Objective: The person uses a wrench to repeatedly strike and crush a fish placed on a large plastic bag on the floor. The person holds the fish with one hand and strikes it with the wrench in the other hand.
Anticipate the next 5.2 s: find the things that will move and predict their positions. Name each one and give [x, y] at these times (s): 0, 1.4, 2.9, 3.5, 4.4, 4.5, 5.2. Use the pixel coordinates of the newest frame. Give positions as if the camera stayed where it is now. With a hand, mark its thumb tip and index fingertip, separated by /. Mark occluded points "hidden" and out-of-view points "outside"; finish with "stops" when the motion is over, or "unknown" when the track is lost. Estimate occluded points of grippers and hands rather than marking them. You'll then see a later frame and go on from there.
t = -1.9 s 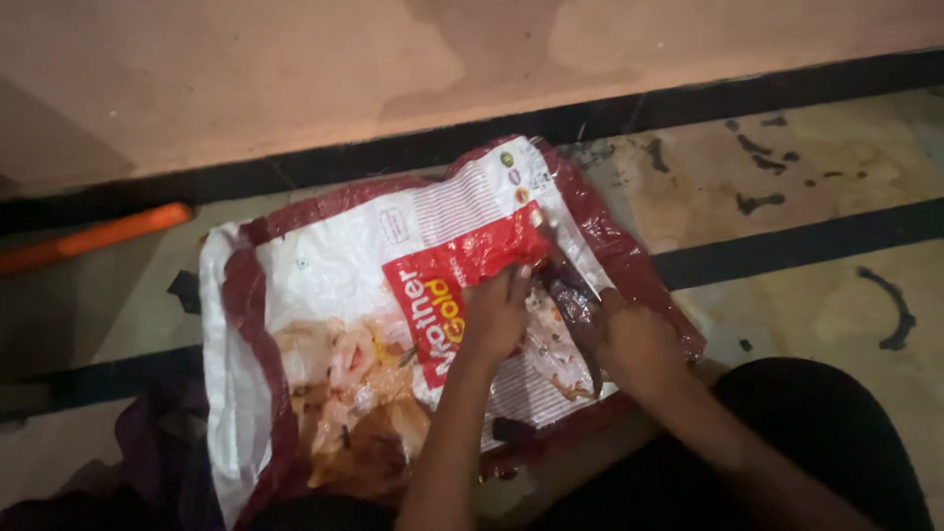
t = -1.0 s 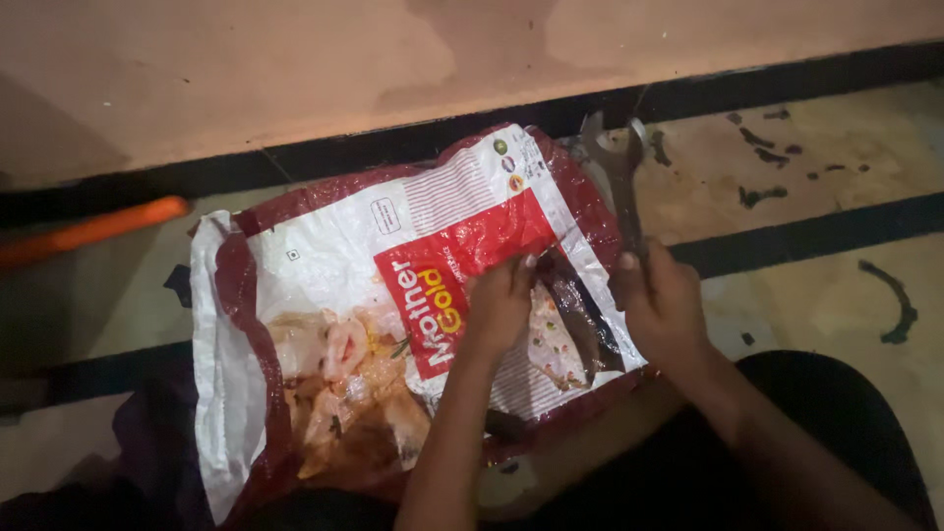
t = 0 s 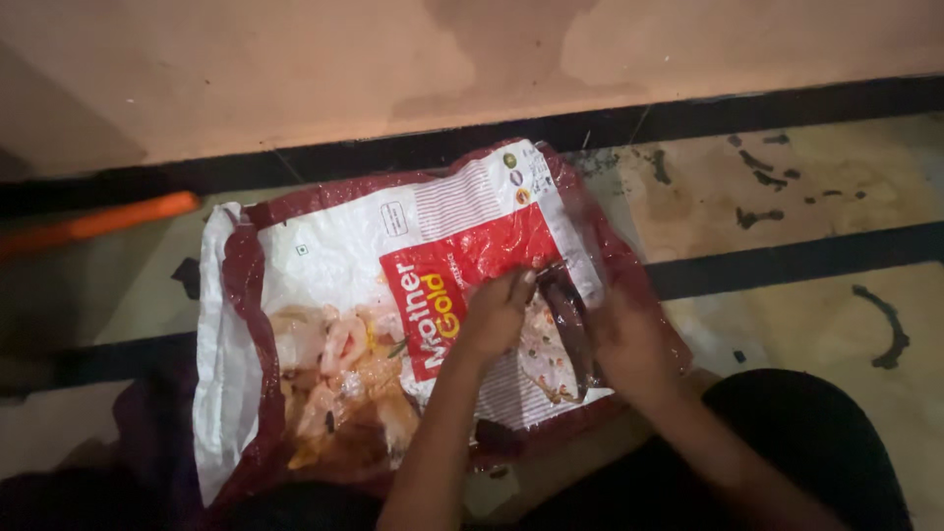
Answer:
steel open-end wrench: [587, 258] [564, 273] [599, 245] [538, 277] [579, 231] [602, 231] [560, 244]
dark curved piece of fish: [546, 270] [530, 262] [531, 264] [524, 267] [526, 268] [520, 261] [531, 285]
left hand: [528, 278]/[533, 280] [514, 266]/[521, 279] [512, 264]/[514, 295] [514, 264]/[524, 282] [517, 264]/[520, 288] [503, 255]/[517, 288] [512, 286]/[525, 297]
right hand: [593, 306]/[594, 304] [579, 295]/[590, 298] [610, 283]/[601, 277] [569, 317]/[580, 313] [607, 284]/[610, 284] [616, 271]/[618, 276] [584, 286]/[591, 293]

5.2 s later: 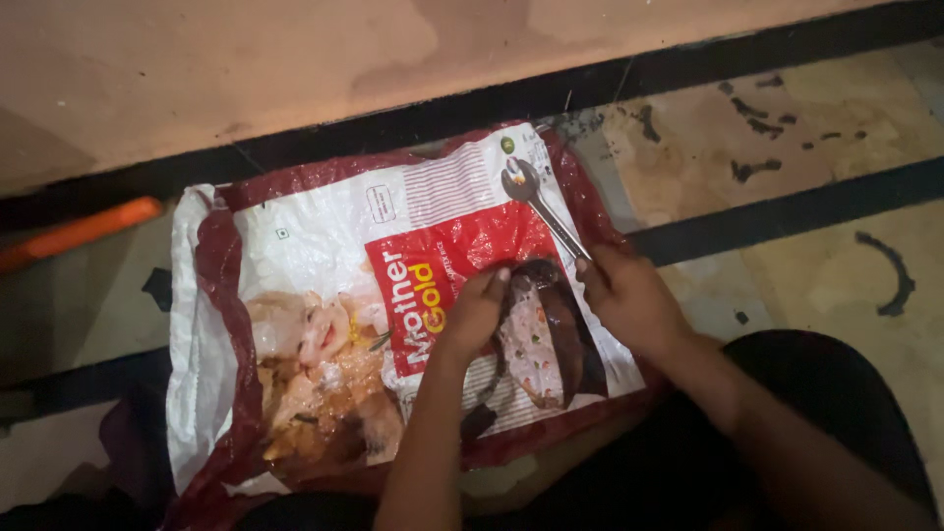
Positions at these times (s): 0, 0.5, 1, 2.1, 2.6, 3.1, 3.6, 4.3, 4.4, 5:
steel open-end wrench: [555, 224] [578, 213] [656, 163] [547, 269] [553, 269] [561, 256] [612, 208] [655, 154] [610, 245] [602, 228]
dark curved piece of fish: [527, 268] [528, 259] [516, 254] [510, 256] [522, 264] [518, 269] [525, 259] [529, 260] [530, 261] [533, 274]
left hand: [507, 270]/[521, 280] [507, 265]/[516, 273] [493, 261]/[506, 276] [497, 258]/[507, 272] [515, 263]/[516, 273] [527, 275]/[523, 291] [513, 259]/[520, 271] [511, 252]/[513, 277] [512, 253]/[510, 277] [522, 264]/[517, 284]
right hand: [581, 267]/[589, 274] [599, 260]/[607, 268] [636, 243]/[616, 254] [567, 279]/[569, 281] [574, 294]/[577, 289] [578, 291]/[576, 304] [613, 242]/[604, 263] [616, 244]/[602, 265] [589, 268]/[578, 285] [622, 255]/[612, 273]

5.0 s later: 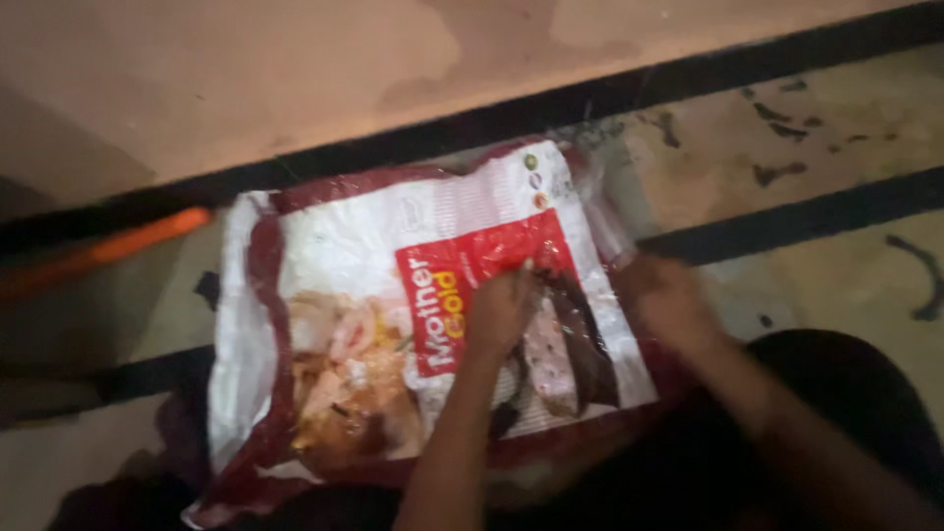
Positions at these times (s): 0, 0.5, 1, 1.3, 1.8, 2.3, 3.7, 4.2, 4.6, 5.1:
steel open-end wrench: [608, 229] [693, 243] [531, 321] [558, 281] [617, 258] [573, 229] [595, 255] [591, 250] [594, 239] [585, 236]
dark curved piece of fish: [540, 274] [532, 269] [509, 256] [512, 238] [529, 254] [532, 262] [502, 242] [522, 252] [518, 257] [505, 247]
left hand: [529, 265]/[524, 285] [509, 254]/[512, 284] [489, 233]/[511, 262] [486, 227]/[501, 258] [501, 234]/[509, 264] [502, 235]/[507, 267] [515, 256]/[494, 243] [521, 231]/[517, 252] [518, 238]/[510, 264] [491, 223]/[481, 247]
right hand: [627, 256]/[617, 273] [608, 284]/[597, 300] [554, 337]/[551, 350] [577, 314]/[577, 329] [637, 281]/[636, 291] [588, 262]/[582, 272] [589, 289]/[582, 294] [594, 282]/[582, 292] [596, 275]/[585, 284] [590, 272]/[598, 276]

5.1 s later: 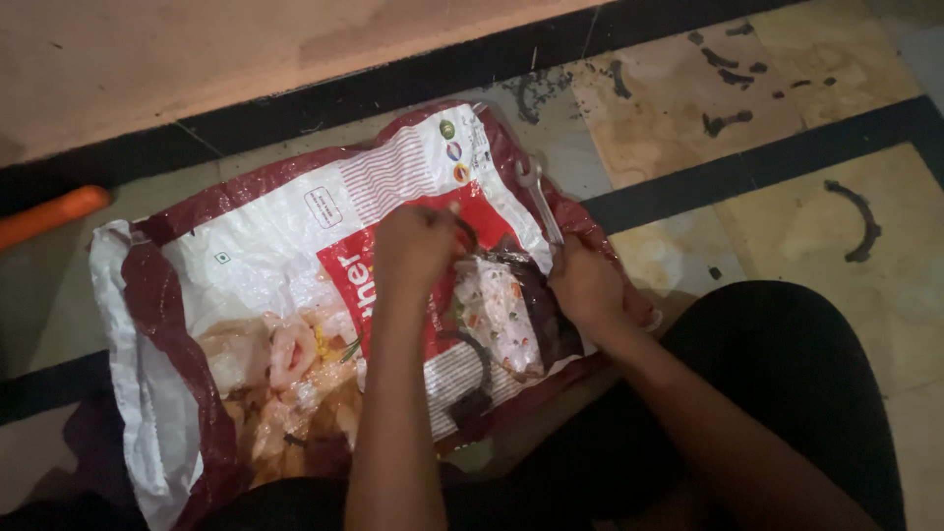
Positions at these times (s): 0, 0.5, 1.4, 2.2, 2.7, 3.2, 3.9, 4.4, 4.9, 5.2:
steel open-end wrench: [546, 214] [546, 214] [537, 219] [540, 218] [534, 217] [519, 208] [549, 194] [522, 195] [501, 275] [536, 288]
dark curved piece of fish: [465, 232] [498, 244] [462, 258] [478, 266] [444, 263] [440, 252] [386, 240] [463, 282] [466, 288] [458, 286]
left hand: [444, 210]/[436, 236] [481, 238]/[478, 242] [456, 248]/[442, 257] [269, 198]/[269, 205] [433, 259]/[442, 275] [444, 275]/[440, 264] [391, 269]/[391, 261] [457, 288]/[463, 272] [455, 302]/[459, 289] [451, 313]/[453, 292]
right hand: [553, 251]/[562, 254] [556, 248]/[564, 254] [552, 255]/[559, 258] [548, 251]/[555, 253] [544, 242]/[553, 241] [532, 243]/[528, 223] [551, 231]/[554, 237] [537, 229]/[540, 231] [520, 307]/[519, 316] [541, 319]/[536, 318]

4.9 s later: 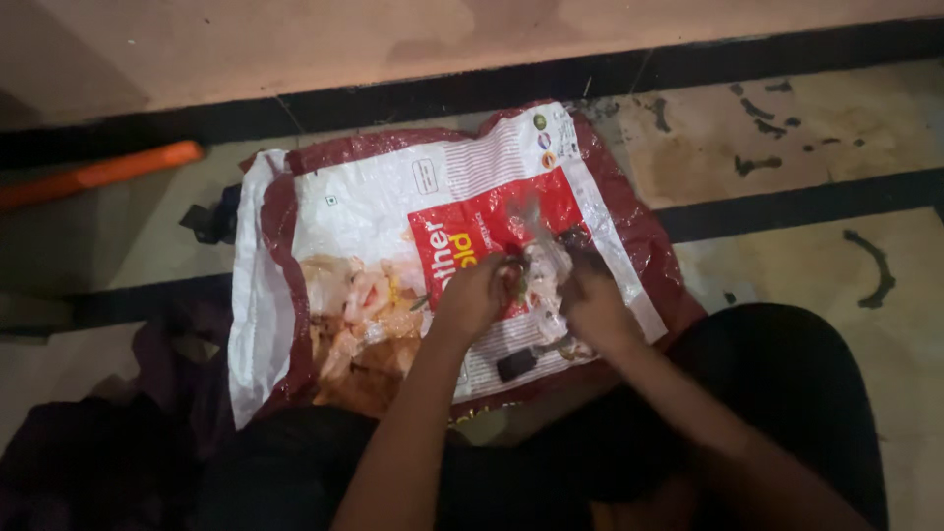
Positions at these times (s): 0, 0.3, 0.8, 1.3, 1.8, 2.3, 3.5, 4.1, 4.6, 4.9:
steel open-end wrench: [549, 254] [581, 269] [650, 228] [804, 174] [626, 202] [815, 87] [602, 186] [518, 265] [535, 234] [721, 222]
dark curved piece of fish: [513, 263] [506, 259] [504, 255] [503, 261] [500, 260] [508, 257] [491, 252] stops
left hand: [504, 270]/[509, 261] [498, 281]/[502, 263] [496, 267]/[499, 251] [497, 268]/[498, 255] [496, 266]/[498, 258] [506, 267]/[503, 256] [485, 252]/[483, 251] [480, 257]/[469, 249] [466, 263]/[457, 268] [469, 267]/[464, 271]
right hand: [562, 285]/[560, 294] [582, 297]/[576, 297] [607, 267]/[593, 270] [693, 217]/[666, 204] [593, 266]/[583, 276] [713, 191]/[675, 203] [594, 246]/[587, 254] [529, 287]/[534, 297] [553, 264]/[551, 267] [596, 275]/[587, 272]

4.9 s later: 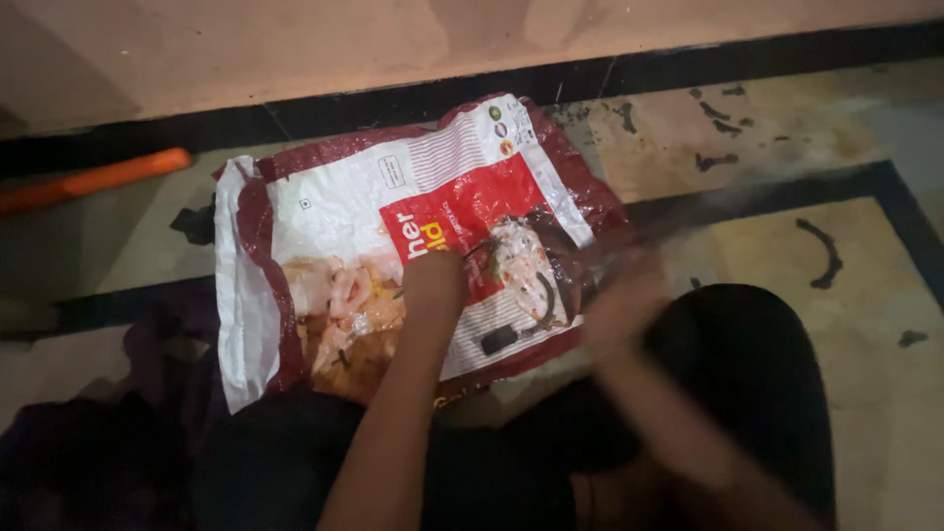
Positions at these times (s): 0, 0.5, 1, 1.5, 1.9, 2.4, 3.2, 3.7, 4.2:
steel open-end wrench: [693, 218] [527, 280] [552, 251] [525, 262] [554, 246] [520, 280] [580, 215] [525, 267] [512, 280]
left hand: [454, 271]/[450, 275] [469, 264]/[463, 269] [466, 269]/[465, 271] [470, 263]/[474, 262] [466, 263]/[467, 260] [475, 257]/[465, 259] [482, 255]/[466, 268] [476, 263]/[467, 269] [479, 262]/[466, 273]
right hand: [576, 274]/[568, 272] [550, 306]/[550, 313] [548, 270]/[554, 271] [534, 284]/[538, 281] [544, 276]/[548, 272] [536, 300]/[542, 301] [558, 273]/[556, 277] [541, 298]/[548, 297] [530, 305]/[539, 302]

